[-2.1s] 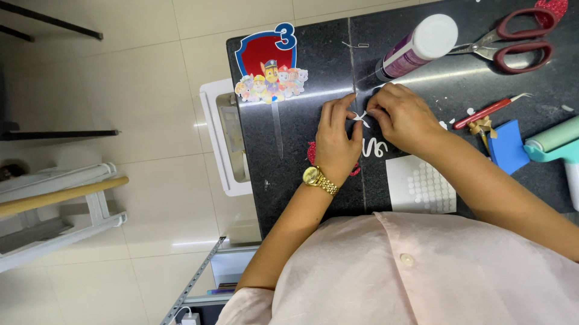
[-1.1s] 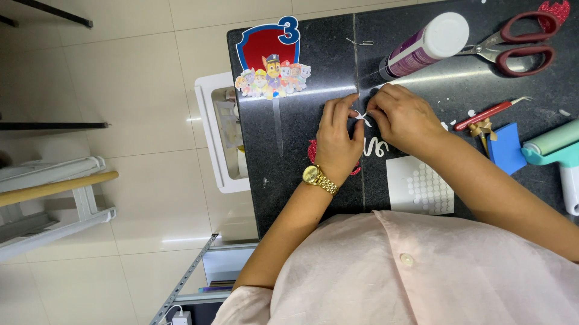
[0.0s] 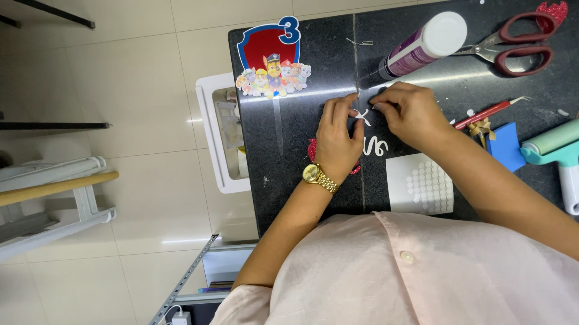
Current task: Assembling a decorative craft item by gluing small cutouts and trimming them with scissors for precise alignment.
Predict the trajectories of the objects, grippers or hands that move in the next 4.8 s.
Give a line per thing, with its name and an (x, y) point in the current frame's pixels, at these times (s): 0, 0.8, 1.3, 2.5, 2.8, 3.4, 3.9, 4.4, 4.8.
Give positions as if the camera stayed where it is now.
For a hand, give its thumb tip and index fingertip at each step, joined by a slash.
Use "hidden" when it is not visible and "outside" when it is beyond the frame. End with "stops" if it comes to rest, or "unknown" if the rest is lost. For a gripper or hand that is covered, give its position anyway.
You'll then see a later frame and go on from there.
red-handled scissors: (503, 47) (503, 47) (503, 47) (503, 47) (503, 47) (499, 44) (434, 189) (418, 193) (418, 188)
tiny white adhesive foam piece: hidden hidden hidden hidden hidden (336, 113) (359, 138) (366, 145) (368, 147)
left hand: (359, 120)/(358, 96) (359, 121)/(358, 95) (355, 117)/(354, 94) (357, 114)/(354, 93) (351, 112)/(352, 94) (336, 120)/(337, 116) (356, 144)/(355, 141) (364, 153)/(364, 147) (365, 152)/(366, 148)
right hand: (377, 102)/(374, 101) (372, 110)/(371, 107) (371, 109)/(370, 105) (374, 109)/(376, 104) (387, 106)/(382, 103) (519, 63)/(510, 33) (427, 189)/(415, 162) (406, 202)/(397, 174) (408, 204)/(410, 169)

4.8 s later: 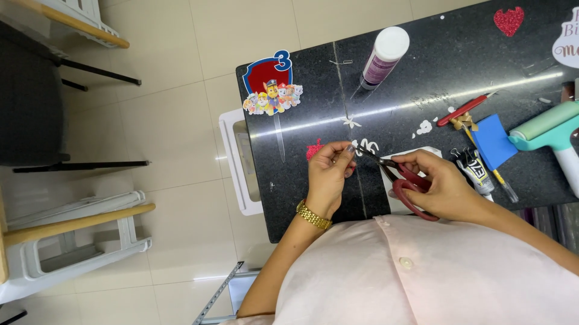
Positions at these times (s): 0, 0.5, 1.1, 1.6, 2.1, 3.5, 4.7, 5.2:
red-handled scissors: (401, 174) (402, 176) (403, 176) (408, 167) (409, 172) (406, 201) (398, 213) (441, 140)
tiny white adhesive foam piece: (355, 144) (356, 147) (357, 150) hidden hidden (359, 194) (354, 198) (331, 166)
left hand: (352, 149)/(353, 146) (356, 153)/(356, 149) (356, 153)/(356, 151) (353, 155)/(352, 152) (353, 159)/(369, 147) (348, 189)/(360, 185) (338, 197)/(350, 197) (335, 170)/(331, 170)
right hand: (396, 192)/(394, 159) (402, 189)/(395, 160) (403, 187)/(396, 161) (413, 179)/(407, 153) (417, 188)/(409, 156) (420, 210)/(403, 183) (410, 217)/(394, 187) (452, 154)/(448, 119)

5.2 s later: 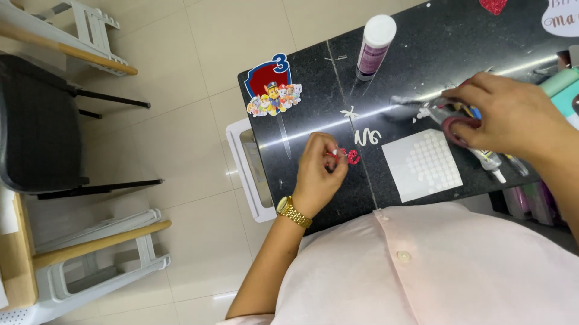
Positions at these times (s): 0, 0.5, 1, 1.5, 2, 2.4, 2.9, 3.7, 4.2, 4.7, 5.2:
red-handled scissors: (440, 114) (402, 136) (398, 147) (400, 155) (397, 161) (400, 165) (454, 46) (459, 39) stops
tiny white adhesive foam piece: (336, 152) (342, 153) (348, 155) (354, 156) (351, 165) hidden hidden (340, 136) (341, 138) hidden hidden
left hand: (341, 155)/(336, 155) (339, 133)/(346, 118) (340, 148)/(357, 139) (348, 154)/(348, 131) (345, 164)/(353, 140) (349, 158)/(369, 148) (343, 140)/(333, 133) (335, 141)/(309, 129) (338, 141)/(314, 131) (324, 132)/(315, 123) (344, 113)/(334, 93)
right hand: (454, 130)/(446, 97) (413, 146)/(401, 118) (410, 157)/(390, 130) (415, 163)/(391, 138) (413, 172)/(387, 146) (416, 177)/(387, 146) (473, 55)/(467, 34) (349, 132)/(344, 130) (346, 135)/(346, 135) (371, 125)/(369, 123) (356, 111)/(357, 112)

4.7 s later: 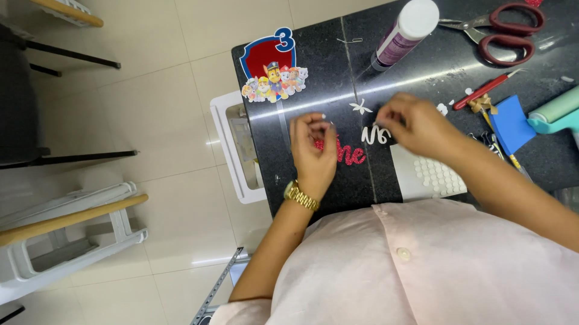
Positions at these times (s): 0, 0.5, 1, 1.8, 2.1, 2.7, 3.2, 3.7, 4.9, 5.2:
left hand: (329, 129)/(320, 118) (352, 107)/(344, 83) (351, 106)/(340, 81) (352, 107)/(341, 83) (352, 107)/(339, 84) (332, 125)/(324, 100) (371, 132)/(366, 115) (355, 137)/(349, 128) (376, 143)/(375, 139) (375, 143)/(373, 138)
right hand: (381, 124)/(380, 122) (365, 105)/(366, 106) (363, 104)/(365, 105) (367, 101)/(365, 98) (369, 114)/(365, 104) (371, 114)/(366, 107) (434, 99)/(429, 96) (487, 83)/(465, 74) (384, 140)/(385, 141) (385, 140)/(385, 141)

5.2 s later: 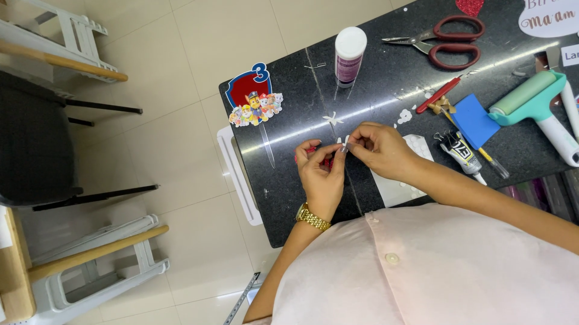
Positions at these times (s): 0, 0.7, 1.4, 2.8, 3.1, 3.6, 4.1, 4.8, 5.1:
red-handled scissors: (433, 42) (433, 42) (431, 42) (393, 175) (391, 175) (390, 175) (392, 164) (399, 168) (399, 171)
left hand: (341, 150)/(338, 146) (339, 149)/(339, 148) (332, 154)/(336, 152) (341, 152)/(342, 151) (340, 152)/(340, 151) (340, 153)/(341, 153) (334, 152)/(336, 149) (341, 156)/(347, 148) (342, 159)/(354, 151)
right hand: (351, 146)/(351, 147) (350, 147)/(350, 149) (457, 54)/(443, 29) (389, 197)/(381, 165) (390, 198)/(382, 167) (390, 196)/(382, 165) (397, 192)/(390, 153) (414, 188)/(395, 158) (414, 190)/(393, 162)

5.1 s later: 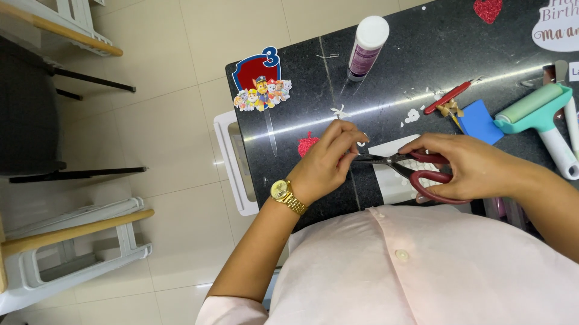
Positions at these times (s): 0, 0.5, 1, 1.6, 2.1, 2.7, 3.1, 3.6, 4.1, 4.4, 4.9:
red-handled scissors: (406, 166) (408, 162) (453, 58) (458, 56) stops
left hand: (352, 149)/(367, 141) (343, 162)/(376, 144) (343, 145)/(328, 124) (347, 142)/(327, 122) (338, 138)/(320, 125) (320, 106)/(310, 85) (323, 108)/(314, 85) (323, 111)/(314, 89) stops
right hand: (420, 187)/(401, 157) (425, 182)/(405, 150) (472, 68)/(464, 43) (352, 134)/(352, 133) (347, 137)/(350, 137) (345, 110)/(346, 108) (344, 113)/(343, 110) (343, 114)/(343, 111) (340, 114)/(341, 112) (339, 113)/(340, 113) (333, 113)/(339, 112)

